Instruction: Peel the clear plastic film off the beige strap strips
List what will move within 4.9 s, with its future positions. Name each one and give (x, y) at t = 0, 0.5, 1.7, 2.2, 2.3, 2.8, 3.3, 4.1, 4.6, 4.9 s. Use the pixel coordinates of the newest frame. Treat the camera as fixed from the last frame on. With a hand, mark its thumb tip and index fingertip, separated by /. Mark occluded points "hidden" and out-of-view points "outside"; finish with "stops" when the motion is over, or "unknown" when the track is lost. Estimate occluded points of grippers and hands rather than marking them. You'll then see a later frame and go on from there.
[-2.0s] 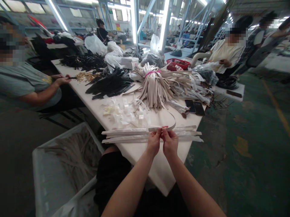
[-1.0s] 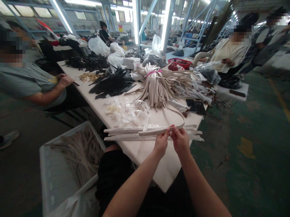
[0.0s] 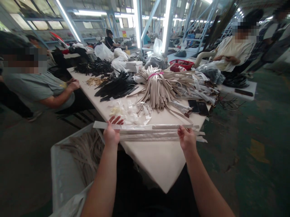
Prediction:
beige strap in clear film: (153, 127) (155, 130) (153, 130) (157, 131) (157, 130) (152, 131) (155, 131) (159, 131) (158, 131) (156, 130)
left hand: (108, 120)/(116, 117) (161, 137)/(162, 129) (162, 134)/(164, 134) (163, 134)/(164, 134) (164, 133)/(164, 134) (161, 134)/(163, 132) (165, 134)/(166, 133) (168, 136)/(170, 130) (169, 137)/(172, 129) (171, 136)/(172, 128)
right hand: (181, 126)/(184, 126) (174, 131)/(176, 131) (180, 129)/(179, 131) unknown

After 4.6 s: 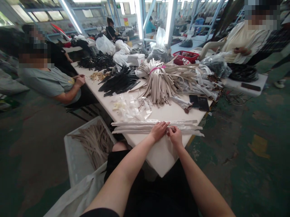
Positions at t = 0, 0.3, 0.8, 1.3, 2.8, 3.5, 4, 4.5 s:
beige strap in clear film: (157, 125) (155, 124) (152, 122) (152, 122) (152, 122) hidden hidden hidden
beige strap strip: hidden hidden hidden hidden (167, 104) (163, 107) (163, 107) (161, 109)
clear plastic film sleeve: hidden hidden hidden hidden (136, 113) (147, 120) (138, 113) (133, 129)
left hand: (166, 130)/(170, 124) (168, 130)/(169, 123) (166, 128)/(167, 124) (164, 124)/(165, 122) (151, 119)/(148, 121) (136, 108)/(135, 110) unknown
right hand: (169, 128)/(169, 128) (182, 124)/(184, 125) (180, 108)/(181, 107) unknown

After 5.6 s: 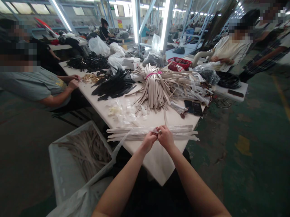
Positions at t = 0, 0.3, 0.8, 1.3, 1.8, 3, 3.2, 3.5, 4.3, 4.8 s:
beige strap strip: (165, 116) (166, 115) (166, 115) (166, 115) (166, 115) (167, 116) (167, 116) (167, 117) (170, 120) (175, 122)
left hand: (159, 135)/(160, 129) (152, 129)/(152, 127) (149, 127)/(149, 125) (156, 131)/(156, 132) (154, 131)/(155, 135) (154, 132)/(155, 135) (154, 132)/(156, 134) (155, 132)/(156, 134) (154, 131)/(155, 134) (152, 128)/(152, 131)
right hand: (161, 134)/(157, 132) (159, 132)/(157, 128) (160, 129)/(160, 133) (157, 128)/(158, 134) (160, 130)/(159, 134) (159, 133)/(161, 138) (159, 133)/(161, 137) (160, 132)/(161, 136) (162, 133)/(163, 136) (162, 131)/(163, 134)

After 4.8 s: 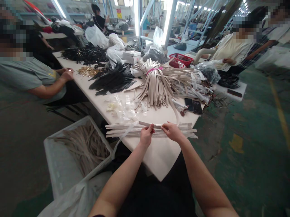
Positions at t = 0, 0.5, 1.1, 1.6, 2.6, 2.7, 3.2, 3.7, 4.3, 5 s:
beige strap strip: (176, 119) (175, 124) (176, 126) (171, 129) (166, 129) (165, 129) (160, 128) (154, 129) (149, 129) (149, 129)
clear plastic film sleeve: (123, 136) (121, 135) (123, 132) (127, 131) (131, 128) (131, 128) (134, 128) (135, 129) (137, 129) (143, 129)
left hand: (153, 125)/(152, 128) (154, 126)/(153, 129) (155, 126)/(155, 129) (157, 128)/(161, 130) (162, 128)/(166, 130) (161, 128)/(166, 129) (160, 128)/(166, 130) (160, 128)/(166, 128) (162, 128)/(168, 129) (172, 128)/(178, 133)
right hand: (162, 128)/(163, 131) (166, 129)/(167, 133) (166, 130)/(167, 133) (164, 132)/(165, 135) (166, 130)/(168, 134) (167, 130)/(168, 134) (166, 129)/(166, 132) (168, 130)/(167, 131) (168, 129)/(168, 131) (173, 128)/(172, 129)

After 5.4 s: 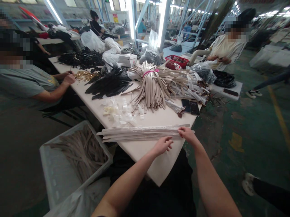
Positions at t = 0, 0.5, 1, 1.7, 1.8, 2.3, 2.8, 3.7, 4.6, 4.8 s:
clear plastic film sleeve: hidden (133, 115) (132, 114) (137, 119) (138, 118) (137, 119) (136, 119) (137, 121) stops
beige strap strip: hidden hidden hidden hidden hidden hidden (161, 101) (160, 115) stops
left hand: (172, 141)/(173, 138) (159, 145)/(163, 145) (156, 144)/(159, 144) (154, 127)/(154, 128) (153, 127)/(152, 129) (154, 128)/(154, 131) stops
right hand: (178, 131)/(178, 133) (155, 119)/(156, 120) (145, 116)/(144, 117) (156, 124)/(156, 129) (155, 124)/(155, 129) (162, 111)/(162, 112) (163, 107)/(163, 107) (158, 134)/(156, 134) (156, 132)/(157, 132) (156, 131)/(158, 130)

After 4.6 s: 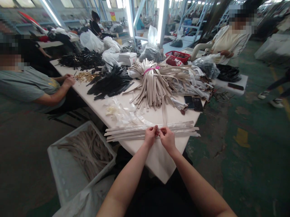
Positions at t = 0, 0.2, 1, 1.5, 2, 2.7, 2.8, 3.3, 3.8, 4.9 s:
clear plastic film sleeve: (140, 120) (140, 120) (134, 115) (119, 103) (108, 112) (131, 107) (132, 106) (134, 109) (132, 109) (130, 104)
beige strap strip: (164, 113) (164, 112) (167, 122) (164, 111) (161, 100) (188, 128) (188, 129) (188, 129) (188, 129) (186, 130)
left hand: (157, 127)/(158, 131) (157, 126)/(157, 130) (157, 116)/(157, 118) (143, 104)/(144, 105) (127, 101)/(129, 103) (152, 117)/(152, 121) (157, 122)/(156, 126) (159, 123)/(158, 127) (157, 121)/(156, 125) (160, 124)/(160, 127)
right hand: (160, 130)/(160, 130) (160, 130)/(161, 128) (160, 119)/(158, 121) (167, 112)/(165, 113) (172, 102)/(168, 100) (159, 125)/(158, 129) (159, 127)/(157, 132) (162, 130)/(162, 135) (160, 127)/(160, 132) (162, 131)/(162, 135)

